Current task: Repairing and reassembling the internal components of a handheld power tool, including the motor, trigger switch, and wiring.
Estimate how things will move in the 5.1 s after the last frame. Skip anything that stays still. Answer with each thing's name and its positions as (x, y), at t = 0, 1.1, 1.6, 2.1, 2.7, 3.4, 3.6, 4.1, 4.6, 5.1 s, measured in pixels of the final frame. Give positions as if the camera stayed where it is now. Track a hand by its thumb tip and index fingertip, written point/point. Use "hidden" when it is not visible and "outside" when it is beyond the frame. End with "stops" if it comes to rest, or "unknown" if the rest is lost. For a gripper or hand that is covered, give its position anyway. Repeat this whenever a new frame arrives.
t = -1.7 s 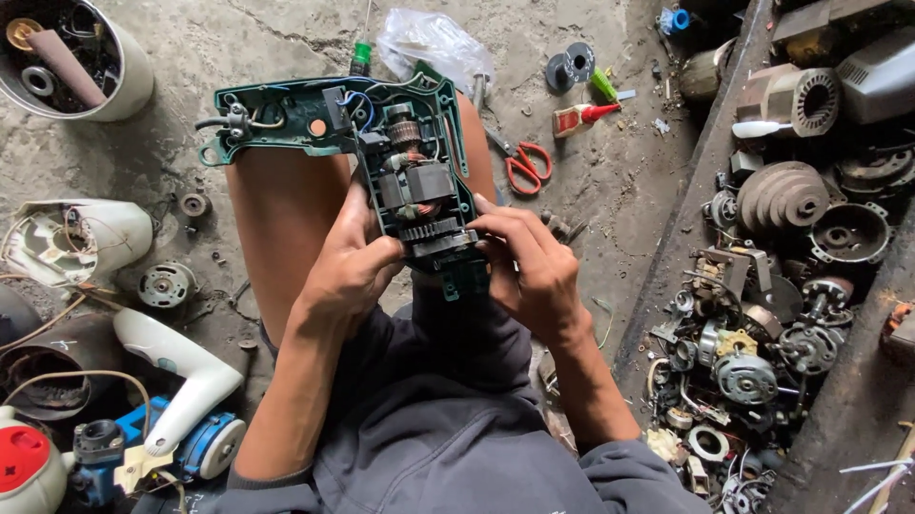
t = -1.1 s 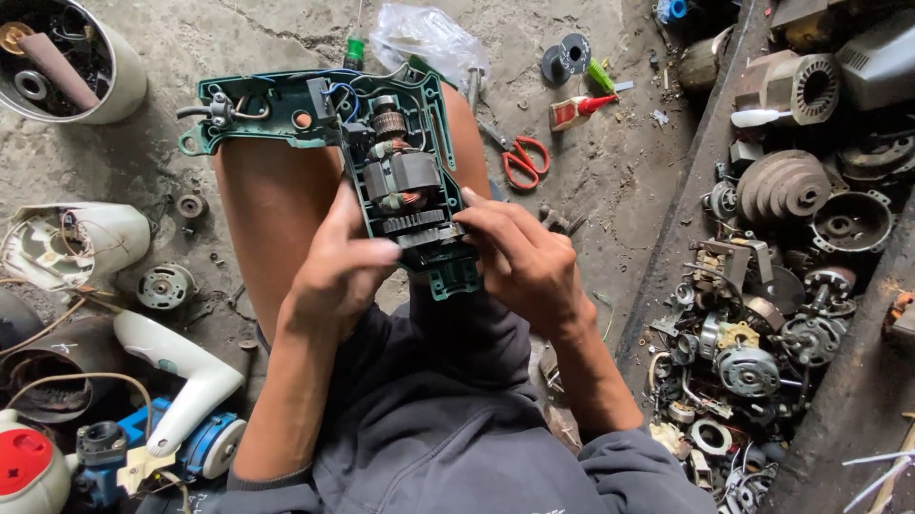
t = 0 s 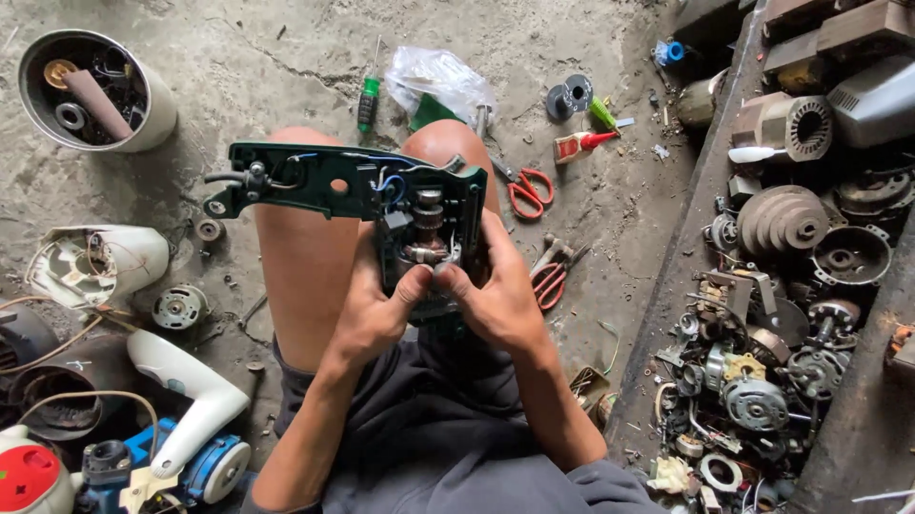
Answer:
green drill housing with motor: (412, 217) (410, 231) (384, 234) (381, 121) (417, 111) (391, 141) stops
oil bottle with red nozzle: (579, 144) (579, 144) (579, 144) (579, 144) (563, 4) (482, 44) (477, 52) (482, 42) stops
left hand: (425, 269)/(398, 208) (436, 285)/(415, 240) (395, 262)/(380, 243) (383, 77)/(391, 113) (410, 48)/(393, 98) (386, 92)/(369, 131) (385, 99)/(379, 134) stops
right hand: (425, 270)/(444, 199) (449, 220)/(447, 166) (493, 191)/(458, 160) (589, 172)/(554, 164) outside (494, 17)/(487, 42) (489, 23)/(482, 48) (490, 22)/(482, 45) (486, 22)/(476, 47) (485, 18)/(478, 44)

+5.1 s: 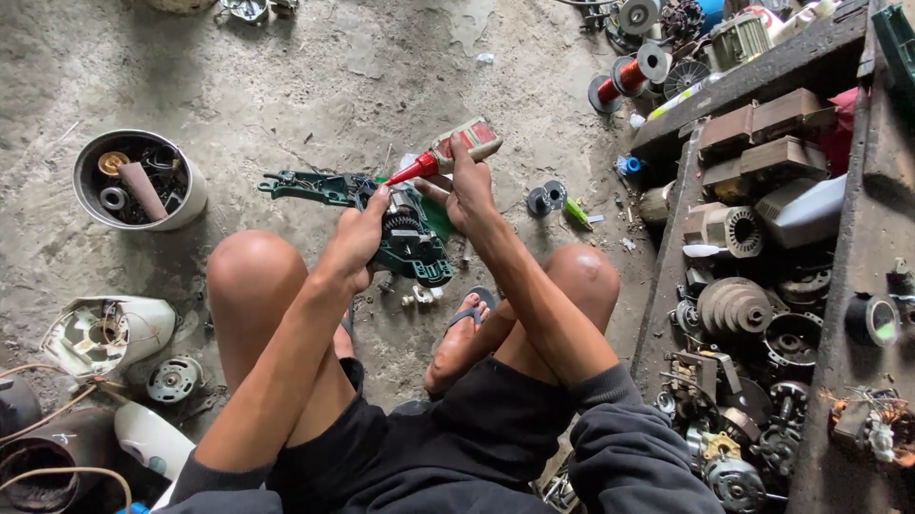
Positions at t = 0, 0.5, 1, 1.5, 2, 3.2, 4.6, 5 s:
green drill housing with motor: (389, 218) (386, 219) (376, 220) (378, 219) (376, 216) (381, 210) (349, 195) (329, 202)
oil bottle with red nozzle: (455, 151) (453, 149) (454, 147) (452, 146) (452, 146) (467, 143) (550, 257) (547, 257)
left hand: (378, 189)/(374, 214) (379, 190)/(366, 211) (402, 205)/(361, 216) (402, 217)/(344, 223) (399, 209)/(396, 219) (427, 210)/(381, 206) (342, 169)/(353, 168) (312, 185)/(324, 184)
right hand: (457, 134)/(454, 152) (455, 133)/(452, 151) (456, 129)/(454, 150) (451, 130)/(454, 150) (451, 129)/(451, 149) (448, 128)/(446, 152) (549, 251)/(539, 255) (522, 245)/(520, 248)

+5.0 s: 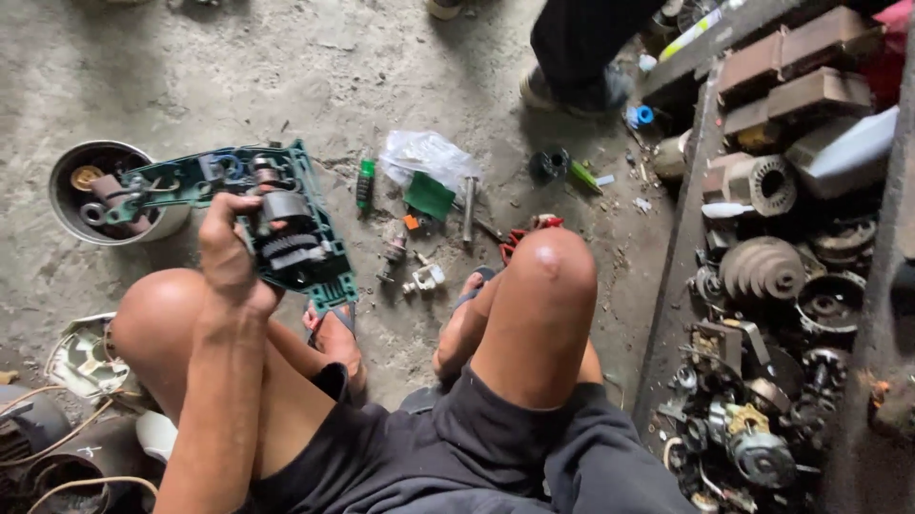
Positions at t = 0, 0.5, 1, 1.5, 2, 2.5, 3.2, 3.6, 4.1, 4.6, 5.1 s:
green drill housing with motor: (269, 207) (293, 187) (326, 200) (273, 216) (273, 210) (279, 208) (283, 206) (300, 215) (340, 232) (329, 249) (330, 239)
oil bottle with red nozzle: (545, 223) (509, 167) (509, 167) (513, 162) (521, 154) (535, 175) (532, 185) stops
flat green plastic piece: (429, 196) (429, 196) (429, 196) (429, 196) (429, 196) (429, 196) (412, 183) (444, 143) (393, 144) (390, 231) (352, 226)
left hand: (244, 191)/(260, 187) (295, 198)/(310, 190) (312, 211)/(333, 193) (246, 223)/(275, 201) (245, 217)/(255, 213) (249, 212)/(272, 200) (276, 211)/(295, 202) (310, 228)/(310, 210) (343, 245)/(345, 232) (365, 258)/(353, 245) (357, 248)/(353, 234)
right hand: (521, 208)/(520, 211) (456, 199)/(470, 186) (411, 214)/(416, 186) (513, 184)/(529, 166) (520, 182)/(538, 169) (523, 192)/(546, 190) (423, 188)/(414, 170) (437, 140)/(448, 150) (371, 158)/(391, 156) (375, 256)/(343, 241) (355, 243)/(329, 236)

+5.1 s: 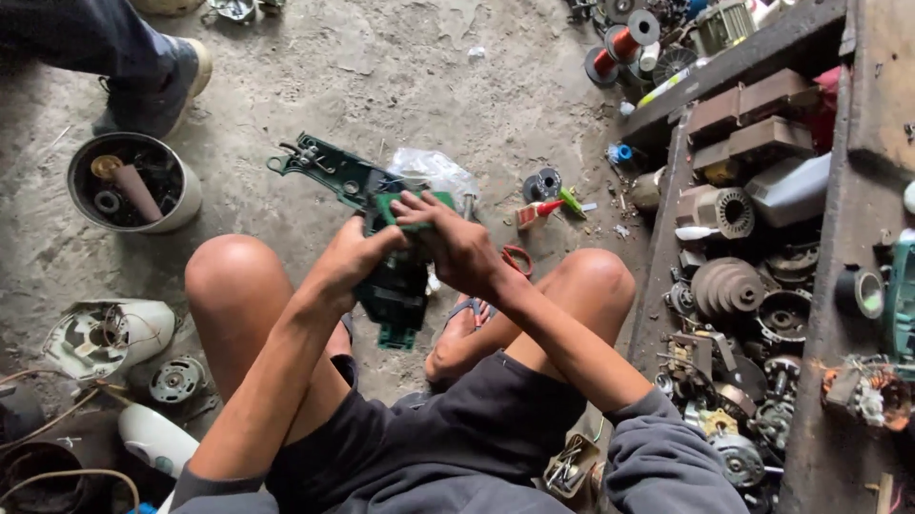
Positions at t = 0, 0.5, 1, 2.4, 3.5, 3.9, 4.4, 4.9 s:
green drill housing with motor: (380, 228) (374, 209) (295, 184) (395, 240) (408, 259) (405, 257) (404, 252) (405, 277)
flat green plastic piece: (417, 208) (428, 173) hidden (485, 211) hidden hidden hidden hidden
small black carbon brush holder: hidden hidden hidden hidden (474, 212) (460, 216) (456, 203) (450, 269)
left hand: (406, 237)/(397, 229) (382, 193)/(384, 204) (312, 170)/(298, 173) (416, 266)/(402, 235) (421, 305)/(424, 282) (426, 295)/(417, 275) (411, 255)/(408, 253) (427, 276)/(411, 296)
right hand: (415, 225)/(396, 216) (442, 190)/(421, 180) (425, 250)/(406, 246) (477, 228)/(495, 239) (475, 214)/(464, 186) (465, 223)/(459, 197) (447, 208)/(439, 181) (439, 270)/(438, 244)

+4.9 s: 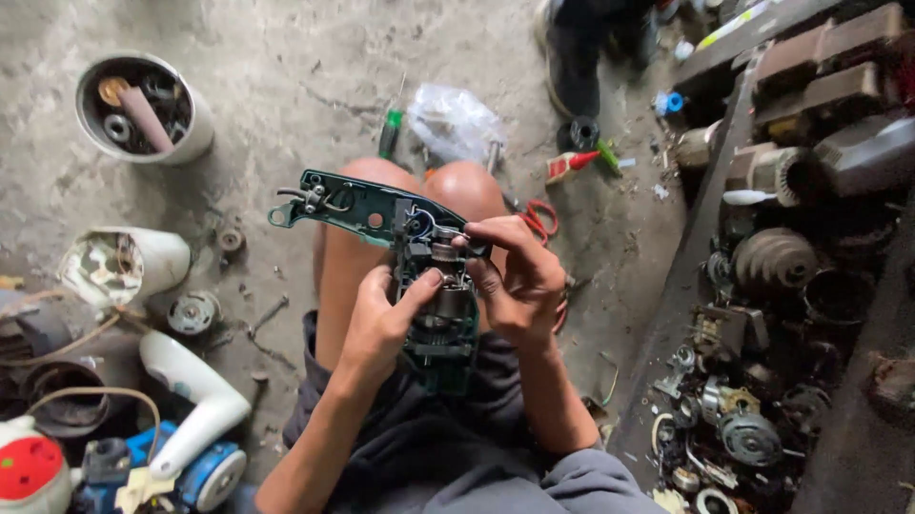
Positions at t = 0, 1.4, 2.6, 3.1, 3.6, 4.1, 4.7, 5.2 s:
green drill housing with motor: (426, 264) (395, 265) (389, 267) (386, 273) (391, 264) (391, 258) (383, 261) (381, 261)
black trigger switch with wires: (403, 221) (332, 238) (354, 276) (349, 285) (344, 243) (336, 233) (330, 234) (334, 253)
left hand: (450, 264)/(432, 279) (335, 248)/(327, 222) (365, 280)/(359, 250) (354, 299)/(354, 264) (351, 251)/(339, 233) (341, 248)/(321, 218) (338, 249)/(324, 218) (315, 249)/(345, 236)
right hand: (465, 261)/(465, 229) (473, 251)/(455, 230) (388, 279)/(383, 224) (400, 278)/(393, 261) (421, 232)/(413, 229) (429, 230)/(410, 226) (393, 241)/(380, 229) (392, 228)/(380, 224)

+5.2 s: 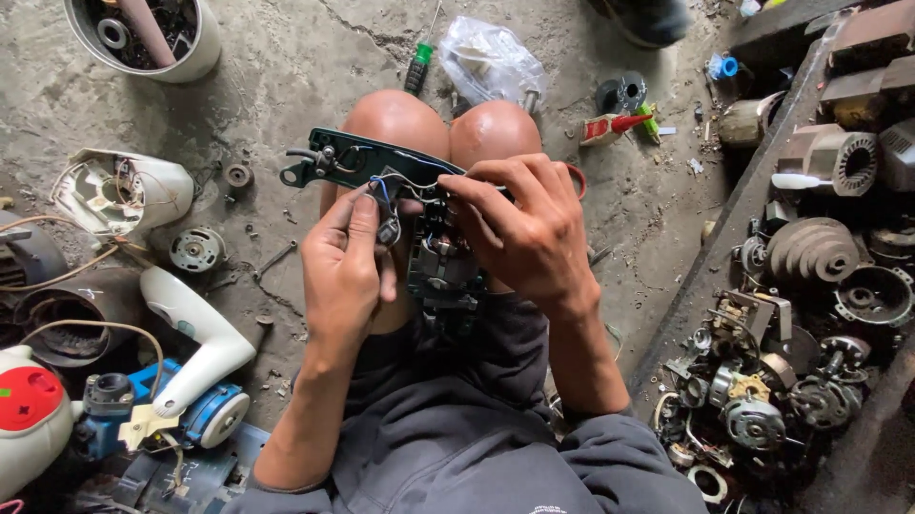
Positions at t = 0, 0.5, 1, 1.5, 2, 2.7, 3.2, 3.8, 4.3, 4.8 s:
black trigger switch with wires: (383, 207) (406, 217) (419, 209) (442, 234) (435, 245) (367, 212) (387, 201) (408, 208) (403, 207) (408, 222)
left hand: (359, 197)/(392, 185) (381, 218)/(418, 207) (394, 260)/(407, 189) (424, 278)/(426, 233) (415, 265)/(412, 236) (352, 211)/(361, 196) (393, 215)/(378, 188) (417, 224)/(390, 199) (446, 257)/(458, 229) (448, 254)/(451, 242)
right hand: (455, 187)/(442, 180) (438, 207)/(435, 192) (457, 199)/(433, 173) (457, 207)/(445, 201) (463, 212)/(437, 212) (460, 261)/(457, 248) (466, 244)/(464, 220) (429, 302)/(422, 281) (469, 266)/(464, 221) (471, 267)/(464, 232)

